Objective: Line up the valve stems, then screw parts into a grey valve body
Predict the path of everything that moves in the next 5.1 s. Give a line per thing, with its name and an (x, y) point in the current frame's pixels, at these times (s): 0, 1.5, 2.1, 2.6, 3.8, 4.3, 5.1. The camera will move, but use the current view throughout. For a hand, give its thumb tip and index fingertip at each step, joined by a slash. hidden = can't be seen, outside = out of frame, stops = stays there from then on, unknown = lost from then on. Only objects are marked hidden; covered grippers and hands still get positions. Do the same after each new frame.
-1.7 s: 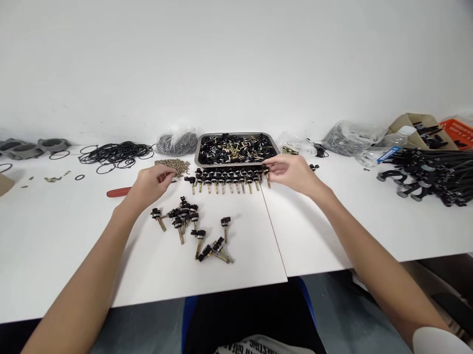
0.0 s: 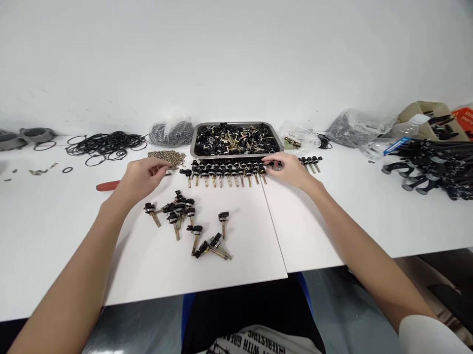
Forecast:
black-capped brass valve stem: (223, 221) (282, 164) (269, 169) (269, 170) hidden hidden hidden
black-capped brass valve stem: (218, 243) (218, 243) (218, 243) (218, 243) (218, 243) (218, 243) (284, 160)
right hand: (270, 168)/(262, 161) (284, 166)/(283, 158) (271, 169)/(265, 165) (270, 170)/(265, 165) (311, 151)/(308, 149) (221, 253)/(204, 239) (282, 163)/(280, 157)

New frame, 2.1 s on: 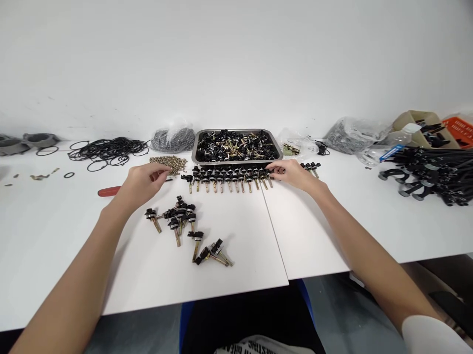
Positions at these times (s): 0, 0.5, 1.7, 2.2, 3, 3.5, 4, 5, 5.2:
black-capped brass valve stem: (220, 250) (220, 250) (220, 250) (220, 250) (283, 166) (280, 169) hidden hidden hidden
black-capped brass valve stem: hidden hidden hidden hidden (291, 171) (289, 172) (290, 188) (277, 202) (277, 202)
right hand: (271, 174)/(264, 170) (270, 176)/(265, 171) (310, 157)/(307, 156) (222, 260)/(205, 245) (282, 169)/(279, 163) (277, 170)/(277, 163) (289, 185)/(284, 179) (309, 167)/(306, 162) (309, 166)/(307, 163)

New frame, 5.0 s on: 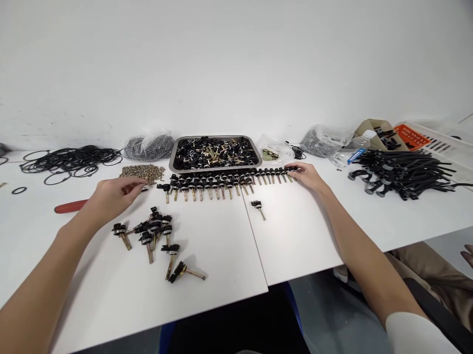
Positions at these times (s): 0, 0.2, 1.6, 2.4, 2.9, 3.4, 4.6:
right hand: (287, 172)/(285, 167) (287, 171)/(285, 168) (258, 174)/(257, 172) (252, 172)/(257, 171) (253, 169)/(258, 172) (254, 169)/(257, 171) (256, 212)/(252, 206)

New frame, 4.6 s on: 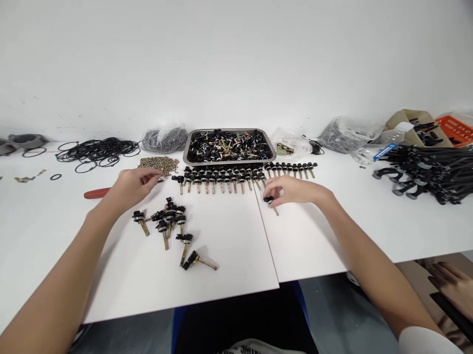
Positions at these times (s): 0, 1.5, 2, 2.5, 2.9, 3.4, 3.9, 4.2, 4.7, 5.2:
black-capped brass valve stem: (271, 203) (280, 166) (279, 166) (280, 166) hidden hidden hidden hidden hidden hidden
black-capped brass valve stem: (195, 259) (195, 259) (195, 259) (195, 259) (195, 259) (205, 250) (290, 161) (281, 170) (273, 174) (275, 174)
right hand: (269, 208)/(264, 201) (275, 164)/(276, 161) (271, 164)/(271, 164) (272, 163)/(273, 162) (246, 185)/(242, 182) (201, 258)/(195, 261) (287, 159)/(286, 155) (282, 171)/(280, 166) (273, 174)/(269, 168) (276, 175)/(269, 170)

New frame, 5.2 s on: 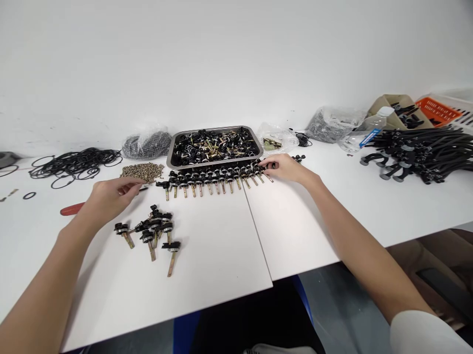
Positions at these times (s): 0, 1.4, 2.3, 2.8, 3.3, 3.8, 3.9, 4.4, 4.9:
black-capped brass valve stem: (172, 252) (172, 252) (179, 253) (273, 160) (269, 168) stops
right hand: (264, 171)/(258, 167) (266, 182)/(265, 186) (170, 256)/(166, 259) (272, 158)/(270, 153) (269, 168)/(266, 164) stops

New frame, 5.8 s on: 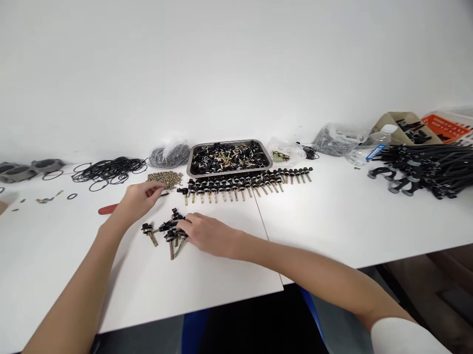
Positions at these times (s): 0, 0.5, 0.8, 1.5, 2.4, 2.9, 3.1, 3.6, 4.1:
black-capped brass valve stem: (182, 238) (189, 235) (224, 224) (244, 223) (244, 223) (244, 223) (244, 223) (247, 217) (294, 172)
black-capped brass valve stem: hidden hidden (231, 222) (288, 173) (291, 172) (292, 173) (285, 172) hidden hidden
right hand: (186, 238)/(181, 235) (194, 235)/(190, 233) (230, 225)/(219, 226) (283, 170)/(280, 169) (288, 170)/(283, 169) (287, 174)/(286, 170) (276, 172)/(275, 170) (244, 219)/(240, 215) (293, 172)/(294, 167)

